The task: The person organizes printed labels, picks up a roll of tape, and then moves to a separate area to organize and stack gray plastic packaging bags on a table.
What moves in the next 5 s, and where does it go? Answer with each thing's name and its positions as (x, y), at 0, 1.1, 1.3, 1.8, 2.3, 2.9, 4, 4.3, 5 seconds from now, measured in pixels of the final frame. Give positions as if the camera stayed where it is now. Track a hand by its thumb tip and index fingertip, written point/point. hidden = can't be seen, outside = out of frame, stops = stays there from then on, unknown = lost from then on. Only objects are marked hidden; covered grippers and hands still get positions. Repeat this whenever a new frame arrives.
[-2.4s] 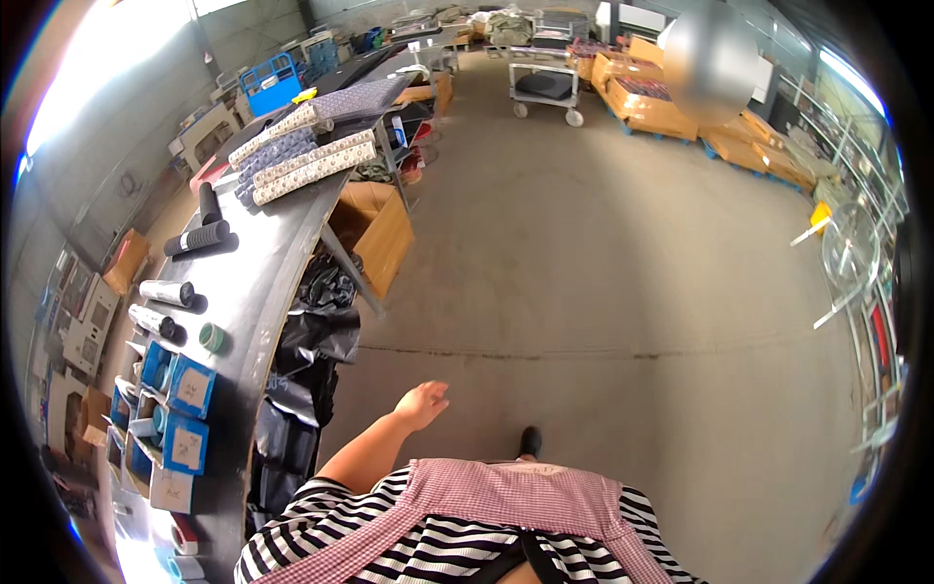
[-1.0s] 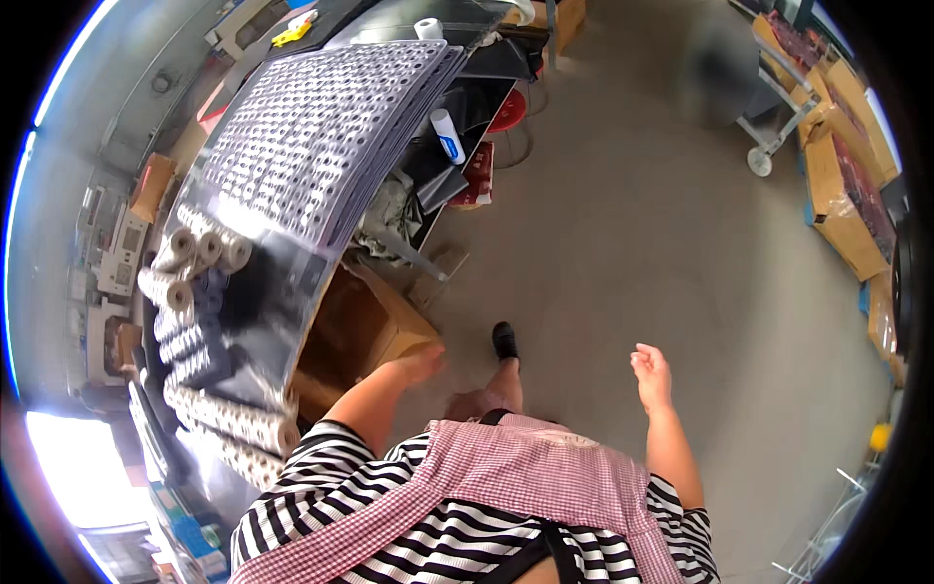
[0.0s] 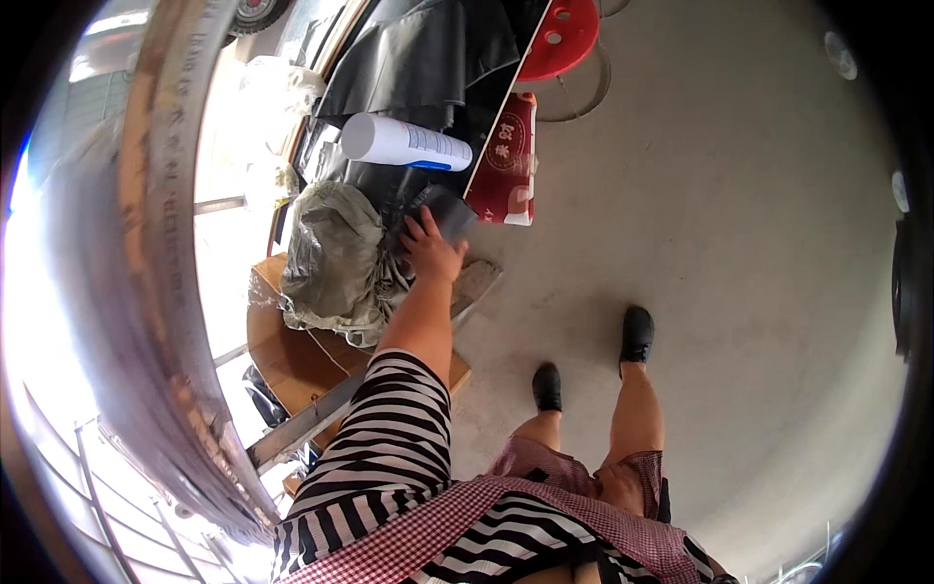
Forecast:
stack of gray plastic bags: (438, 219) (328, 327) (305, 503) outside outside outside outside outside outside
left hand: (463, 245)/(423, 209) (298, 333)/(297, 312) (350, 452)/(356, 421) outside outside outside outside outside outside
right hand: (590, 485)/(598, 482) (612, 468)/(615, 463) (618, 470)/(623, 461) (645, 455)/(645, 440) (498, 540)/(497, 523) outside/(386, 578) outside (371, 564)/(370, 559) outside

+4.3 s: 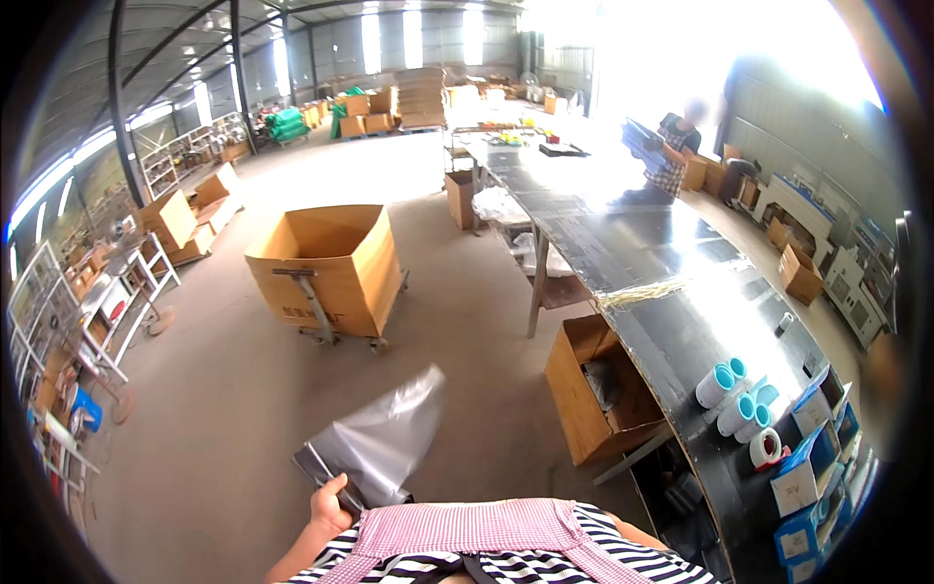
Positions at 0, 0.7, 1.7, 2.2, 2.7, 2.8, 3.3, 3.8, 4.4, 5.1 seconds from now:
stack of gray plastic bags: (376, 442) (408, 256) (466, 155) (501, 127) (502, 156) (508, 161) (515, 164) (516, 177) (513, 152) (518, 171)
left hand: (344, 478)/(352, 474) (368, 272)/(375, 275) (450, 137)/(459, 138) (478, 121)/(482, 121) (481, 163)/(488, 162) (480, 168)/(489, 166) (490, 164)/(496, 163) (500, 162)/(502, 162) (504, 152)/(507, 149) (517, 163)/(518, 162)
right hand: (580, 523)/(585, 518) (472, 239)/(470, 236) (491, 169)/(478, 168) (526, 141)/(521, 139) (536, 180)/(537, 184) (536, 173)/(540, 178) (539, 166)/(560, 169) (547, 169)/(552, 170) (525, 151)/(527, 149) (542, 168)/(547, 169)

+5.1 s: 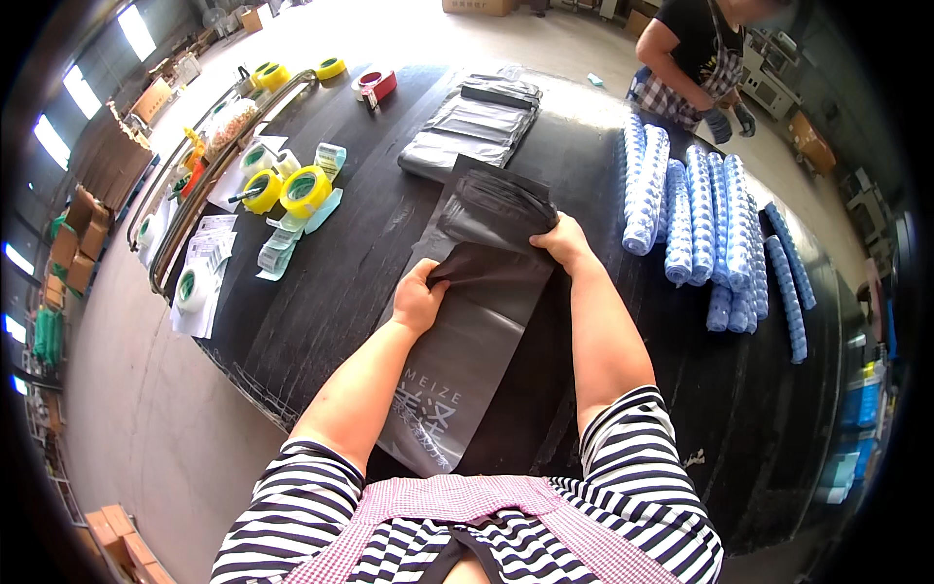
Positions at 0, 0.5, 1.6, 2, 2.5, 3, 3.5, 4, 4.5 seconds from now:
stack of gray plastic bags: (470, 307) (445, 309) (409, 380) (402, 381) (397, 365) (441, 313) (484, 150) (449, 230) (482, 313)
left hand: (443, 282)/(440, 271) (419, 281)/(408, 269) (259, 453)/(278, 422) (222, 492)/(240, 448) (197, 484)/(208, 445) (270, 342)/(301, 319) outside (287, 360)/(337, 308) (382, 419)/(412, 413)
right hand: (529, 239)/(533, 223) (481, 319)/(480, 307) (541, 257)/(555, 250) (483, 233)/(503, 241) (524, 159)/(532, 153) (588, 323)/(565, 333) (502, 247)/(462, 260) (609, 96)/(579, 84) (596, 295)/(587, 286)

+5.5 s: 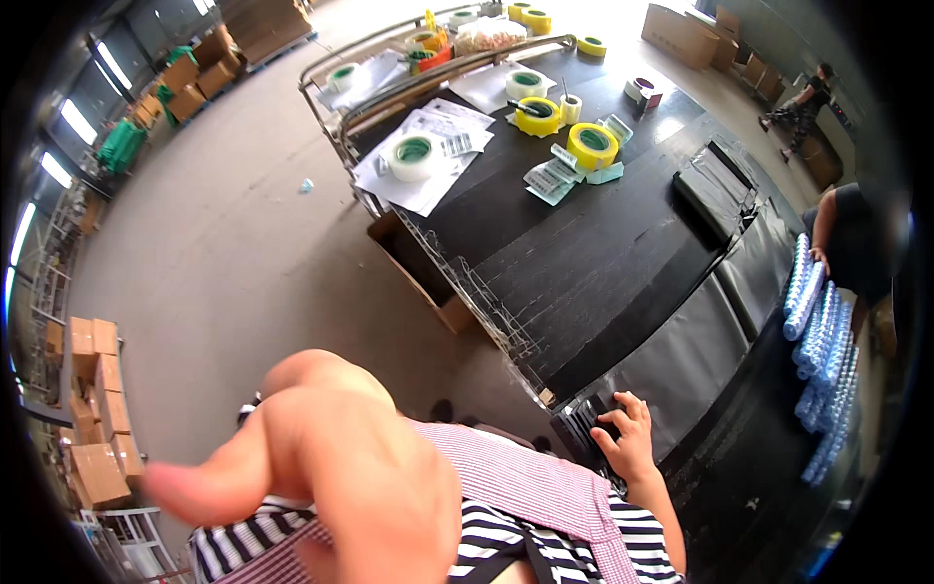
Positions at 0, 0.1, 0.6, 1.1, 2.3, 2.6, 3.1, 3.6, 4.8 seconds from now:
left hand: (169, 444)/outside (102, 307)/outside (139, 198)/(138, 304) (231, 106)/(258, 134) (297, 50)/(286, 55) (314, 42)/(299, 48) (292, 54)/(293, 46) (305, 42)/(289, 46) (598, 415)/(616, 406)
right hand: (591, 437)/(603, 422) (585, 429)/(604, 420) (592, 385)/(604, 384) (564, 320)/(578, 321) (437, 163)/(435, 158) (476, 149)/(488, 150) (448, 160)/(448, 155) (509, 223)/(518, 213) (615, 475)/(628, 468)

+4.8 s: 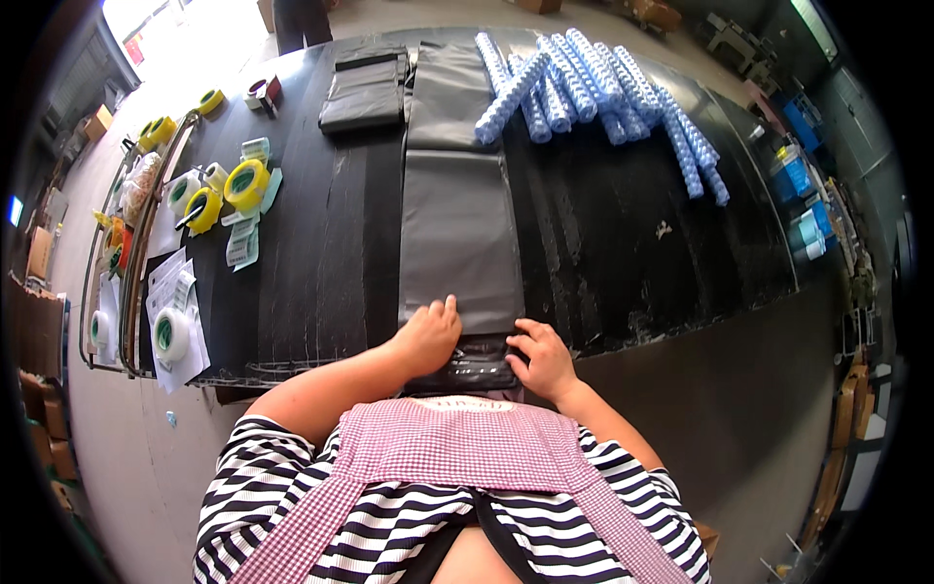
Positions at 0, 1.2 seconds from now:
rolled light blue mat: (511, 96) (530, 108)
right hand: (512, 356)/(514, 341) (548, 147)/(534, 137)

